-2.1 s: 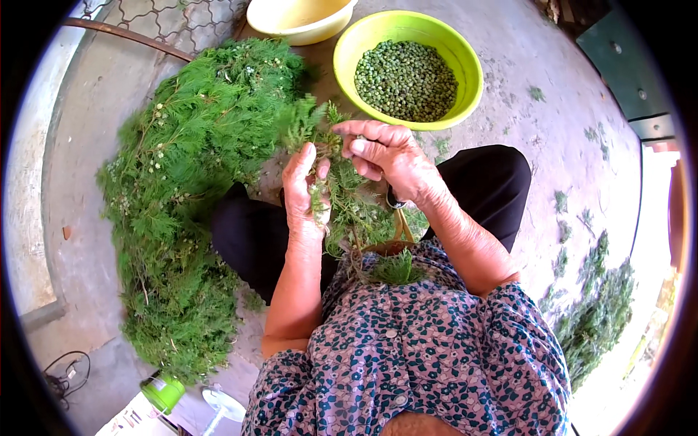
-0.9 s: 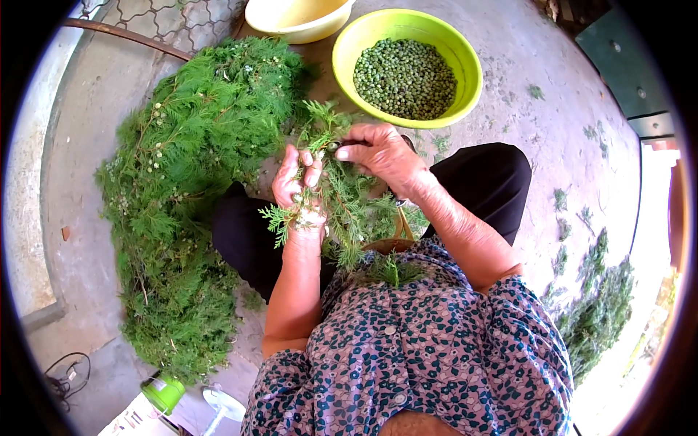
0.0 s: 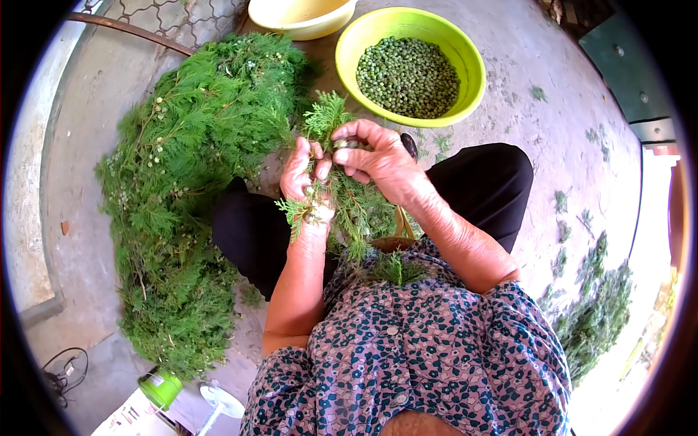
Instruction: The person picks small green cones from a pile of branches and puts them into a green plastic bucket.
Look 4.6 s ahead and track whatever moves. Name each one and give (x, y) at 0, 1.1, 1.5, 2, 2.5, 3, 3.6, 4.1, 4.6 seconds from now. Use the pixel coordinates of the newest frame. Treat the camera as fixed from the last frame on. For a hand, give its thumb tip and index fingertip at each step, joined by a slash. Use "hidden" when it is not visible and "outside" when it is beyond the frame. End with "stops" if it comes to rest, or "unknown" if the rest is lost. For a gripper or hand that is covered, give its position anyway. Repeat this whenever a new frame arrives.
green cypress branch: (344, 185) (337, 194) (327, 179) (325, 188) (315, 180) (309, 174) (315, 175) (318, 173) (315, 180)
handful of small green cones: (347, 143) (343, 155) (343, 163) (343, 173) (343, 189) (325, 191) (404, 110) hidden hidden
left hand: (295, 140)/(314, 151) (290, 134)/(313, 142) (290, 137)/(309, 149) (274, 138)/(291, 145) (265, 138)/(282, 146) (266, 140)/(284, 145) (246, 147)/(268, 153) (251, 145)/(270, 153) (251, 145)/(274, 157)
right hand: (337, 155)/(336, 138) (327, 171)/(325, 164) (319, 190)/(317, 181) (318, 184)/(317, 180) (320, 197)/(319, 194) (310, 197)/(307, 183) (409, 89)/(399, 89) (436, 71)/(429, 65) (333, 168)/(335, 161)

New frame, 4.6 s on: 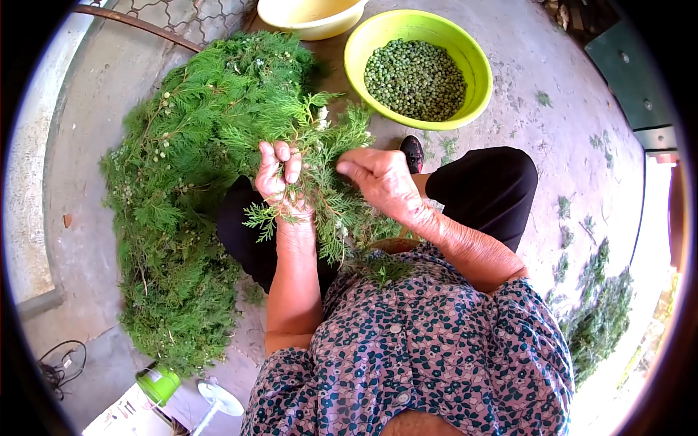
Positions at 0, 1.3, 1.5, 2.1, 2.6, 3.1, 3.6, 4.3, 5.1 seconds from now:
green cypress branch: (322, 180) (328, 191) (326, 190) (332, 190) (333, 191) (341, 189) (332, 192) stops
left hand: (258, 143)/(282, 155) (267, 150)/(289, 161) (260, 153)/(283, 166) (262, 155)/(287, 169) (279, 167)/(290, 168) (282, 152)/(305, 167) (267, 165)/(288, 176) (260, 165)/(281, 177) (273, 167)/(282, 173)
right hand: (341, 168)/(342, 161) (337, 141)/(339, 147) (353, 129)/(354, 125) (345, 136)/(347, 126) (342, 120)/(341, 132) (345, 123)/(349, 123) (364, 104)/(362, 109) (351, 124)/(352, 126) (350, 140)/(340, 130)

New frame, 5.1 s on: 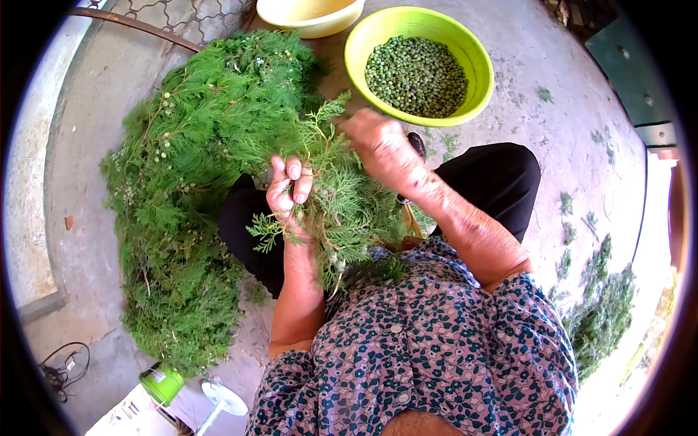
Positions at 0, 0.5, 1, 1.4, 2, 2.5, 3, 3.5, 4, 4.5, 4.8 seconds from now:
green cypress branch: (333, 194) (321, 182) (320, 183) (323, 172) (333, 191) (344, 186) (343, 164) (329, 117) (310, 93) (299, 81) (302, 79)
left hand: (275, 164)/(285, 171) (246, 161)/(257, 168) (257, 151)/(279, 157) (260, 145)/(269, 140) (324, 153)/(317, 175) (330, 154)/(318, 173) (326, 127)/(321, 143) (307, 70)/(318, 79) (302, 57)/(304, 73) (301, 56)/(293, 75) (293, 54)/(289, 72)
right hand: (353, 137)/(343, 127) (456, 45)/(460, 27) (339, 164)/(339, 173) (333, 155)/(339, 167) (327, 173)/(327, 178) (342, 145)/(333, 132) (330, 124)/(327, 111) (347, 45)/(342, 48) (300, 47)/(303, 46) (288, 38)/(289, 36) (307, 26)/(307, 33)

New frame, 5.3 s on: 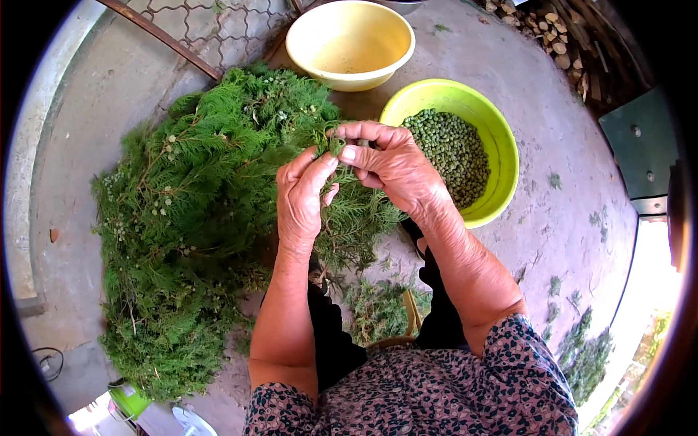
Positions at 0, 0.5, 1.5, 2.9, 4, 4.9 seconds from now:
green cypress branch: (347, 202) (332, 187) (307, 185) (317, 180) (322, 189) (329, 195)
left hand: (331, 164)/(334, 162) (276, 141)/(285, 146) (229, 154)/(240, 155) (311, 159)/(301, 147) (323, 163)/(316, 149) (322, 189)/(327, 166)
right hand: (343, 148)/(337, 140) (451, 103)/(457, 88) (332, 180)/(336, 195) (350, 147)/(356, 137) (334, 147)/(334, 151) (324, 169)/(328, 143)

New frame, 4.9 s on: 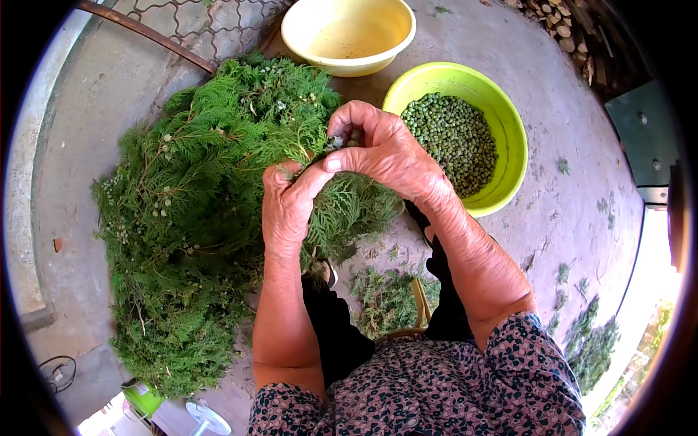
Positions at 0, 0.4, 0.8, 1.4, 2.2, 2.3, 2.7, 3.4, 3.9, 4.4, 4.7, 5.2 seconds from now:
green cypress branch: (333, 191) (334, 191) (325, 200) (328, 186) (332, 168) (336, 170) (317, 163) (328, 156) (304, 170) (322, 154) (357, 136) (360, 129)
left hand: (325, 183)/(329, 159) (335, 176)/(333, 160) (285, 157)/(291, 154) (260, 151)/(275, 151) (366, 170)/(360, 160) (359, 162)/(352, 150) (276, 142)/(282, 144) (308, 146)/(290, 132) (231, 150)/(244, 145) (230, 138)/(244, 124) (271, 133)/(279, 131) (350, 147)/(352, 140)
right hand: (326, 164)/(329, 136) (329, 148)/(335, 144) (428, 78)/(417, 74) (368, 115)/(369, 111) (354, 124)/(351, 120) (363, 115)/(361, 115) (464, 81)/(470, 69) (354, 187)/(334, 170) (327, 201)/(334, 147) (335, 193)/(327, 178) (357, 139)/(347, 146) (355, 129)/(346, 132)

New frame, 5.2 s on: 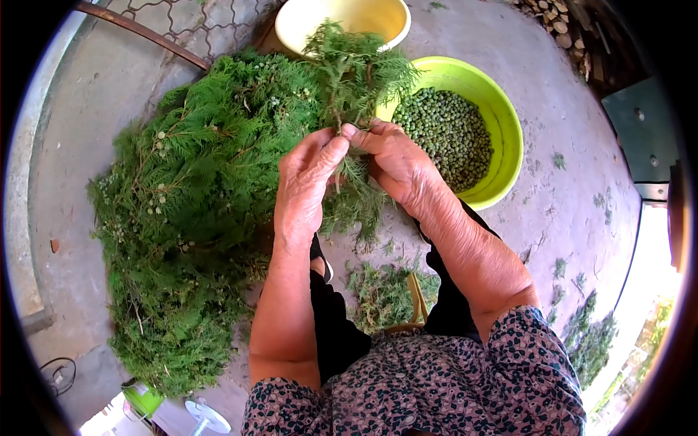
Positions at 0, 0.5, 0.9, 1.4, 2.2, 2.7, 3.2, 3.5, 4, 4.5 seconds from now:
green cypress branch: (351, 122) (297, 139) (281, 132) (281, 118) (333, 124) (339, 154) (339, 150) (340, 151) (342, 158) (334, 153)
left hand: (341, 140)/(344, 133) (281, 132)/(287, 125) (251, 136)/(260, 124) (252, 135)/(262, 134) (290, 126)/(302, 133) (329, 154)/(332, 126) (336, 142)/(338, 139) (336, 142)/(336, 145) (339, 149)/(341, 153) (337, 146)/(333, 159)
right hand: (347, 122)/(338, 125) (328, 161)/(324, 159) (338, 161)/(338, 165) (314, 163)/(330, 186) (352, 116)/(349, 126) (338, 136)/(338, 149) (356, 115)/(356, 139) (355, 115)/(349, 111) (340, 134)/(337, 139) (335, 140)/(334, 143)

